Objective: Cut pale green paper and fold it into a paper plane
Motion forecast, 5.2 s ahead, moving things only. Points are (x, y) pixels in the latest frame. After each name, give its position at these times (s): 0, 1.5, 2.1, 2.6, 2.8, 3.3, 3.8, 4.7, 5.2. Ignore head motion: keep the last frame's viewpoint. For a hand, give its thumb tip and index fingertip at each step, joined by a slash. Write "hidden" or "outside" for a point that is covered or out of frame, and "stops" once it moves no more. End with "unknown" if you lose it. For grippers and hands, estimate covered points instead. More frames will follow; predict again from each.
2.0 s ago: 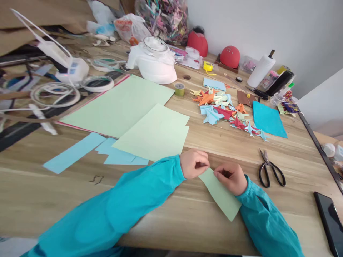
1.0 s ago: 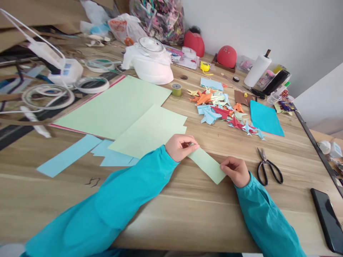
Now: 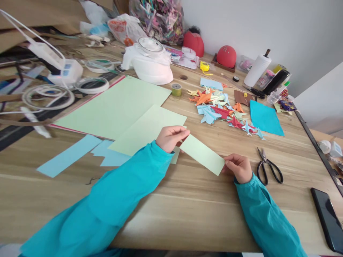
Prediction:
small pale green paper sheet: (202, 154) (216, 157) (215, 156) (213, 167) stops
left hand: (192, 132)/(188, 136) (220, 163)/(220, 155) (204, 156)/(206, 157) (207, 154)/(209, 143) (208, 155)/(214, 152) (210, 155)/(215, 150) (210, 156)/(215, 145) stops
right hand: (224, 160)/(223, 161) (214, 170)/(223, 171) (226, 157)/(228, 157) (224, 156)/(225, 158) (224, 156)/(225, 155) (224, 150)/(227, 148) (227, 156)/(217, 149) (224, 156)/(217, 152) (223, 158)/(214, 154)

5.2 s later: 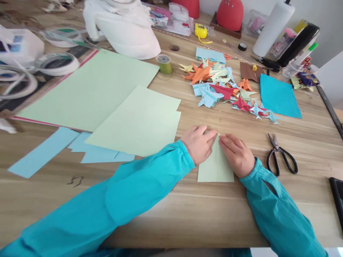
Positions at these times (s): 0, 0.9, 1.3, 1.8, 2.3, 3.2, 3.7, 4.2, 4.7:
left hand: (211, 145)/(216, 135) (212, 144)/(215, 132) (212, 145)/(220, 133) (211, 144)/(215, 131) (211, 144)/(218, 132) (214, 151)/(217, 145) stops

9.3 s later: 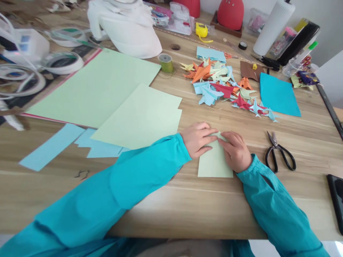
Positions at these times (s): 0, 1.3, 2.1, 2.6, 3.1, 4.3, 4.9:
small pale green paper sheet: (216, 155) (216, 155) (217, 155) (217, 155) (212, 144) stops
left hand: (212, 148)/(218, 138) (212, 147)/(219, 145) (210, 144)/(220, 144) (209, 143)/(219, 144) (212, 135)/(218, 131) (214, 138)/(218, 132) (215, 138)/(217, 133)
right hand: (226, 145)/(217, 141) (226, 145)/(217, 142) (222, 147)/(222, 139) (231, 147)/(227, 143) (222, 138)/(219, 133) (222, 137)/(221, 129) (219, 133)/(219, 126)

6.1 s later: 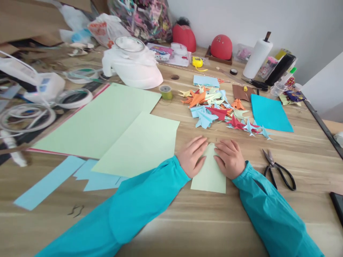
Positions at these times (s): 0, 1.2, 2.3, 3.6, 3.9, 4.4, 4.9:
left hand: (205, 157)/(211, 142) (206, 160)/(215, 155) (209, 160)/(213, 157) stops
right hand: (215, 155)/(212, 151) (217, 152)/(213, 147) (218, 154)/(211, 145) (217, 153)/(211, 144) (217, 153)/(213, 141) (216, 153)/(211, 145) (215, 153)/(211, 145)

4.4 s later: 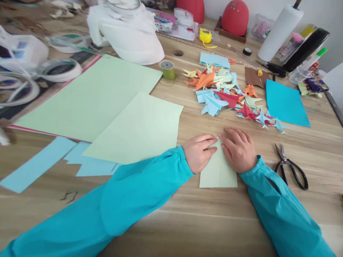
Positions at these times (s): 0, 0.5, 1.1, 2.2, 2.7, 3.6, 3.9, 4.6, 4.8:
left hand: (213, 153)/(218, 150) (214, 153)/(218, 149) (210, 152)/(217, 150) (212, 151)/(218, 148) (212, 152)/(218, 148) (212, 152)/(219, 147) (211, 152)/(217, 147) (205, 167)/(211, 152) (201, 168)/(207, 155)

